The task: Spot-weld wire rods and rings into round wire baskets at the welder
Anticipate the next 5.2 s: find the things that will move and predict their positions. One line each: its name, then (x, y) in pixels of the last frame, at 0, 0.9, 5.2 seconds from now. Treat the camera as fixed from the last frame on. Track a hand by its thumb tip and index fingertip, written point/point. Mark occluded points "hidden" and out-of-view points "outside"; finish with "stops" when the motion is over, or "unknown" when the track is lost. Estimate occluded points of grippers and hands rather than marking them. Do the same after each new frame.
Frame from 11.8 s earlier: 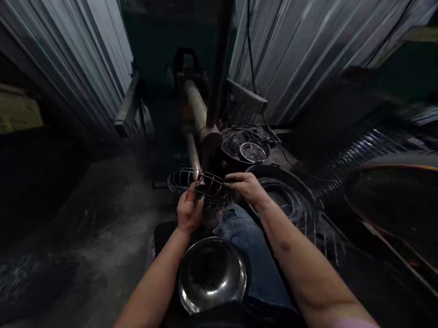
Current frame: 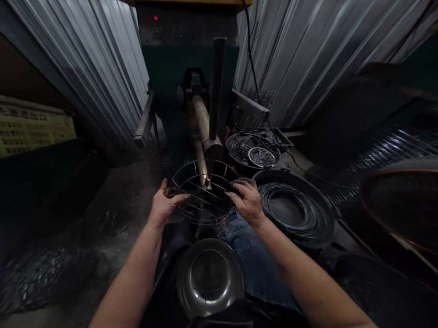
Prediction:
round wire basket: (204, 191) (205, 202) (203, 190)
left hand: (188, 194)/(168, 180) (182, 193)/(169, 184) (189, 203)/(180, 203)

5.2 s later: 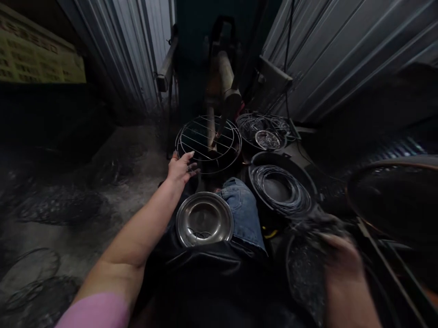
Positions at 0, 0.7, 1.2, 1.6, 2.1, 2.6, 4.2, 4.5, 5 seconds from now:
round wire basket: (209, 145) (201, 142) (205, 133) (202, 133) (202, 135) (199, 132) (204, 127) (204, 127) (207, 133)
short wire piece: hidden hidden hidden (227, 171) (217, 148) (213, 153) (214, 142) (214, 141) hidden
left hand: (195, 153)/(185, 153) (189, 152)/(181, 151) (190, 141)/(180, 140) (187, 136)/(177, 135) (185, 136)/(171, 128) (184, 133)/(173, 126) (188, 126)/(180, 123) (189, 125)/(181, 123) (187, 127)/(177, 123)

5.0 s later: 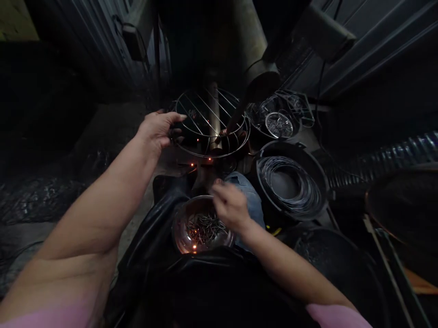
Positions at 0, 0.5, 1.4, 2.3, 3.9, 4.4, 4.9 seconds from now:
round wire basket: (209, 123) (209, 121) (207, 117) (214, 114) (213, 120) (197, 120) (196, 123)
short wire piece: hidden (205, 223) (219, 143) (223, 138) (222, 148) hidden hidden
right hand: (214, 192)/(209, 189) (208, 225)/(201, 224) (221, 146)/(219, 144) (224, 140)/(220, 141) (224, 149)/(222, 146) (214, 192)/(208, 189) (208, 221)/(201, 222)

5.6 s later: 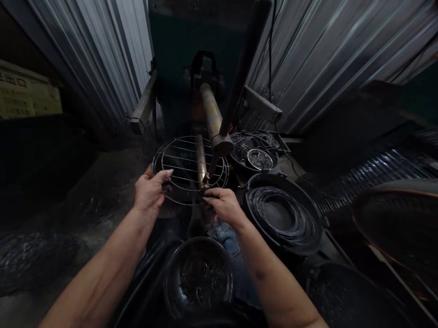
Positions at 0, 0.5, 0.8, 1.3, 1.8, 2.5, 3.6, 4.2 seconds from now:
round wire basket: (191, 169) (192, 166) (193, 166) (194, 166) (197, 165) (199, 164) (192, 167) (193, 168)
short wire piece: (203, 196) (204, 188) (204, 186) (206, 188) (208, 184) (210, 182) hidden hidden
left hand: (173, 170)/(164, 168) (172, 165)/(164, 164) (174, 165)/(167, 162) (174, 164)/(166, 163) (177, 162)/(170, 161) (181, 159)/(173, 158) (174, 169)/(164, 166) (177, 170)/(165, 170)
right hand: (204, 195)/(200, 195) (204, 188)/(204, 186) (203, 188)/(203, 189) (207, 190)/(206, 190) (209, 187)/(208, 187) (211, 184)/(210, 184) (202, 279)/(198, 278) (216, 243)/(208, 244)

